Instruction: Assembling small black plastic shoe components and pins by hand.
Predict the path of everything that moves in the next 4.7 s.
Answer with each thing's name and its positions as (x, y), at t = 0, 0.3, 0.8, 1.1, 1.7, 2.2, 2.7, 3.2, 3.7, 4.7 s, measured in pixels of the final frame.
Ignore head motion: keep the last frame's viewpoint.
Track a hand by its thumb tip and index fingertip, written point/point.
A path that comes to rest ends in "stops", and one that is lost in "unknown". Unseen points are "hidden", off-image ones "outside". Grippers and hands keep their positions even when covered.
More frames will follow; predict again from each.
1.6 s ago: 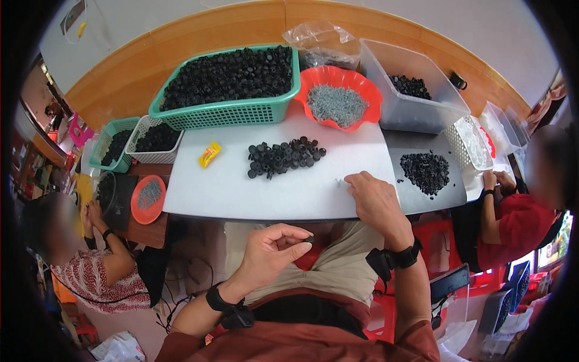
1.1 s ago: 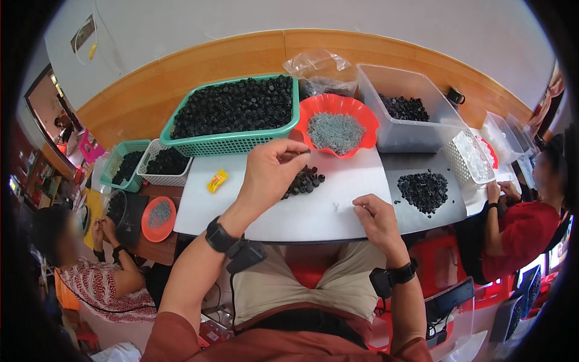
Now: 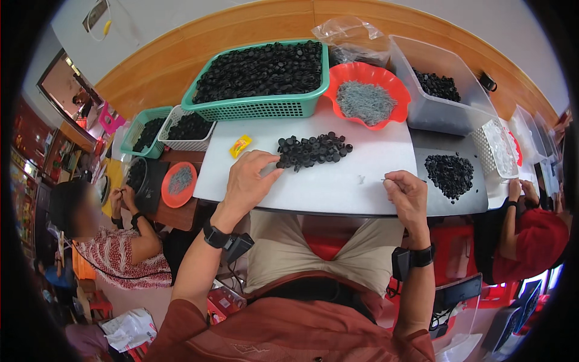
small black plastic insert: hidden hidden (280, 171) (294, 170) (300, 170) (303, 175) (306, 178) (317, 182) (317, 183) (340, 218)
small metal pin: (383, 181) (384, 180) (385, 180) (383, 178) (382, 180) (381, 182) (384, 181) (385, 180) (387, 180) (343, 221)
left hand: (279, 172)/(276, 158) (279, 173)/(279, 160) (281, 177)/(284, 166) (292, 179)/(291, 167) (297, 177)/(294, 170) (299, 182)/(298, 175) (305, 185)/(304, 175) (313, 187)/(318, 176) (308, 181)/(315, 177) (328, 216)/(337, 209)
right hand: (385, 182)/(384, 179) (387, 182)/(385, 179) (387, 181)/(387, 179) (385, 181)/(386, 179) (385, 182)/(383, 181) (384, 186)/(384, 185) (385, 184)/(385, 182) (388, 182)/(387, 180) (387, 187)/(388, 182) (342, 228)/(344, 220)

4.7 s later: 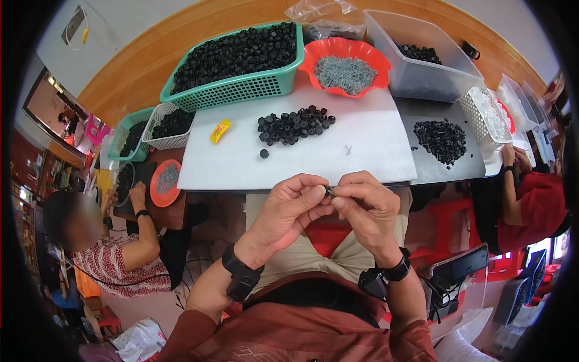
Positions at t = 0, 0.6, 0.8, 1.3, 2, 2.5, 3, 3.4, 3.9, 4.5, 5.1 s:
small black plastic insert: (328, 191) (332, 193) (331, 194) (335, 198) (332, 193) (332, 189) (335, 190) (341, 192) (341, 193) (340, 190) (324, 181)
small metal pin: (332, 193) (334, 189) (334, 189) (333, 190) (331, 190) (333, 190) (334, 189) (335, 189) (336, 190) (335, 188) (320, 179)
round black plastic cap: (264, 154) (264, 154) (264, 154) (264, 154) (264, 154) (264, 154) (264, 154) (265, 156) (265, 158) (279, 164) (292, 170)
left hand: (315, 190)/(325, 182) (320, 192)/(330, 186) (321, 193)/(330, 189) (324, 194)/(328, 195) (321, 191)/(331, 181) (319, 187)/(329, 179) (319, 195)/(322, 181) (260, 162)/(261, 151) (263, 166)/(264, 155) (274, 170)/(277, 163) (278, 168)/(288, 159)
right hand: (333, 201)/(334, 192) (335, 202)/(336, 194) (334, 201)/(334, 191) (328, 207)/(336, 187) (328, 204)/(334, 184) (329, 195)/(336, 181) (331, 195)/(338, 183) (337, 198)/(344, 187) (338, 200)/(344, 189) (336, 198)/(342, 185) (322, 189)/(326, 173)

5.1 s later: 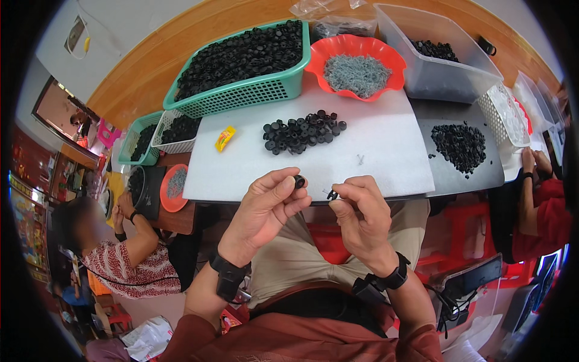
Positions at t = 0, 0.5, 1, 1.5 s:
small black plastic insert: (333, 195) (325, 192) (321, 193) (320, 193)
round black plastic cap: (299, 182) (306, 187) (311, 188) (314, 191)
left hand: (284, 180)/(294, 170) (289, 181)/(301, 175) (294, 182)/(305, 177) (298, 187)/(311, 181)

